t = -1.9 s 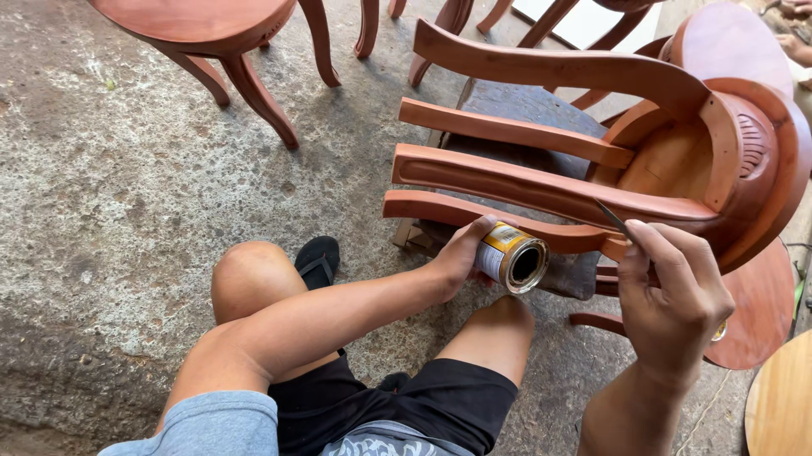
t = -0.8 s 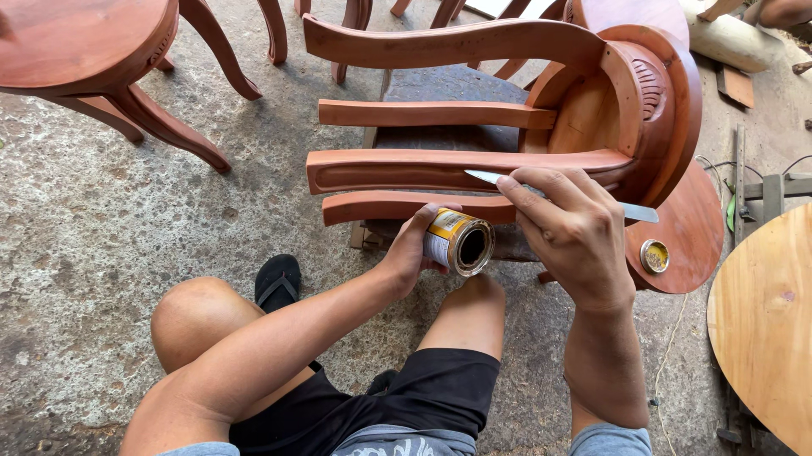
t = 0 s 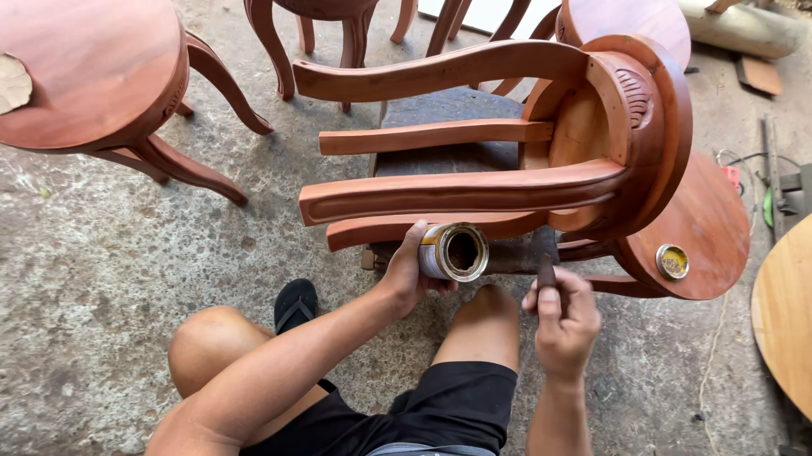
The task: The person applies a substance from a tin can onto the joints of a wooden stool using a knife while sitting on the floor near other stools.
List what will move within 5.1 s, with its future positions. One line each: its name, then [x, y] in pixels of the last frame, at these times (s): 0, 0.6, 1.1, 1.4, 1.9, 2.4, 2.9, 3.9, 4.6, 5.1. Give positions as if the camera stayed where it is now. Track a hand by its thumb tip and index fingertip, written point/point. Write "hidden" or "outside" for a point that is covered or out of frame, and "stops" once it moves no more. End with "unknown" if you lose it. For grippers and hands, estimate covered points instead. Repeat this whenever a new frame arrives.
small open tin can with yellow and white label: [453, 252] [456, 307] [472, 329] [516, 335] [536, 344] [545, 344] [575, 386] [583, 431] [575, 435] [562, 452]
thin metal knife blade: [546, 266] [492, 332] [501, 350] [552, 350] [568, 358] [565, 376] [585, 419] outside outside outside
reddish carved wooden stool: [527, 152] [527, 152] [527, 152] [527, 152] [491, 150] [480, 148] [515, 149] [516, 118] [530, 78] [505, 89]
left hand: [422, 217]/[463, 240] [447, 259]/[472, 283] [470, 280]/[484, 305] [503, 300]/[501, 279] [480, 228]/[485, 196] [475, 223]/[476, 201] [481, 219]/[483, 200] [480, 189]/[483, 158] [507, 150]/[491, 128] [518, 190]/[484, 142]
right hand: [543, 284]/[542, 276] [453, 347]/[484, 298] [455, 351]/[503, 310] [507, 361]/[542, 322] [536, 366]/[558, 328] [540, 371]/[572, 331] [560, 400]/[606, 387] [567, 441]/[623, 445] [560, 444]/[612, 447] outside

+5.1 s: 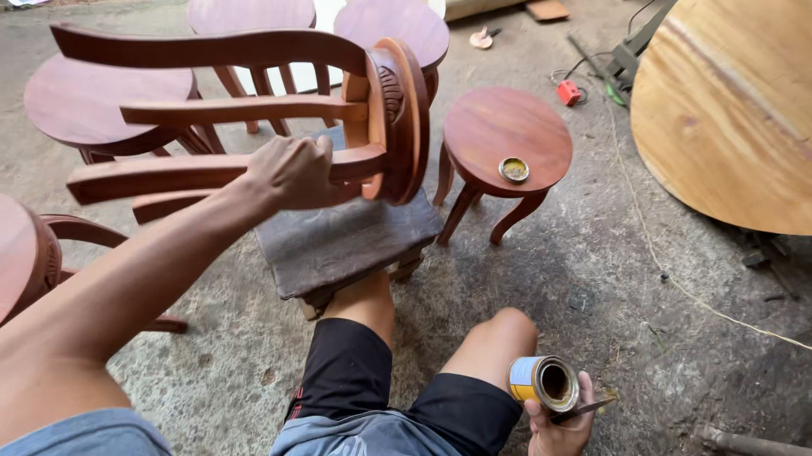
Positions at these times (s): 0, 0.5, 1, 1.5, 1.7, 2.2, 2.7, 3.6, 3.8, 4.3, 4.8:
small open tin can with yellow and white label: [544, 381] [510, 342] [439, 320] [384, 273] [386, 285] [391, 284] stops
thin metal knife blade: [584, 409] [549, 360] [480, 324] [454, 217] [441, 166] [459, 169] [464, 159] [450, 129] [444, 124] [417, 132] [443, 128]
reddish carved wooden stool: [292, 120] [313, 165] [310, 172] stops
left hand: [354, 188]/[307, 167] [345, 204]/[316, 182] [435, 363]/[433, 280] [395, 299]/[369, 250] [394, 306]/[372, 259] [397, 304]/[371, 260] [394, 312]/[373, 263] [401, 314]/[377, 266] [401, 310]/[375, 263] [398, 313]/[376, 263] [394, 311]/[374, 265]
right hand: [527, 402]/[582, 374] [498, 366]/[547, 323] [428, 352]/[473, 292] [467, 209]/[458, 194] [460, 172]/[446, 157] [446, 175]/[427, 160] [448, 171]/[430, 157] [408, 158]/[418, 154] [408, 160]/[419, 158] [418, 133]/[414, 125] [443, 126]/[429, 114]

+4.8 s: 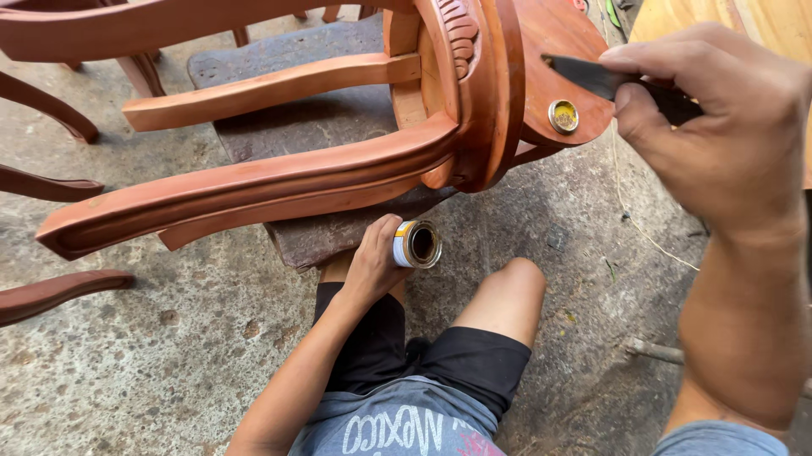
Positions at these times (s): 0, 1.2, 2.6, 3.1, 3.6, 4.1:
small open tin can with yellow and white label: [416, 244] [374, 143] [405, 186] [409, 203] [403, 194] [401, 196]
thin metal knife blade: [634, 89] [458, 274] [430, 296] [487, 254] [509, 142] [505, 135]
reddish carved wooden stool: [330, 101] [393, 51] [381, 68] [363, 89] [365, 80] [359, 80]
left hand: [412, 265]/[399, 219] [390, 173]/[357, 121] [413, 200]/[396, 158] [412, 225]/[401, 170] [412, 216]/[390, 161] [409, 216]/[390, 161]
right hand: [628, 85]/[618, 64] [462, 254]/[461, 245] [436, 287]/[434, 274] [487, 252]/[496, 234] [520, 169]/[522, 146] [517, 162]/[518, 134]

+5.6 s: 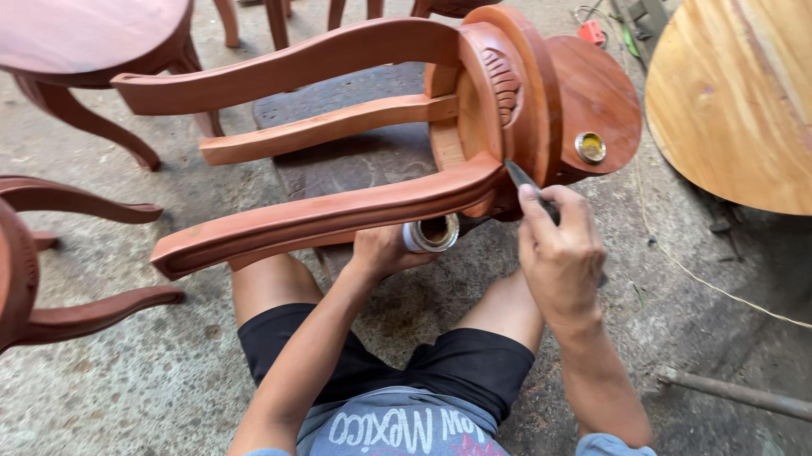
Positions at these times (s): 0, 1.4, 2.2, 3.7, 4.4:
thin metal knife blade: [546, 206] [595, 211] [540, 192] [522, 181] [517, 189]
right hand: [530, 213]/[524, 186] [553, 204]/[541, 179] [552, 194]/[544, 172] [526, 214]/[533, 188] [512, 221]/[518, 195]

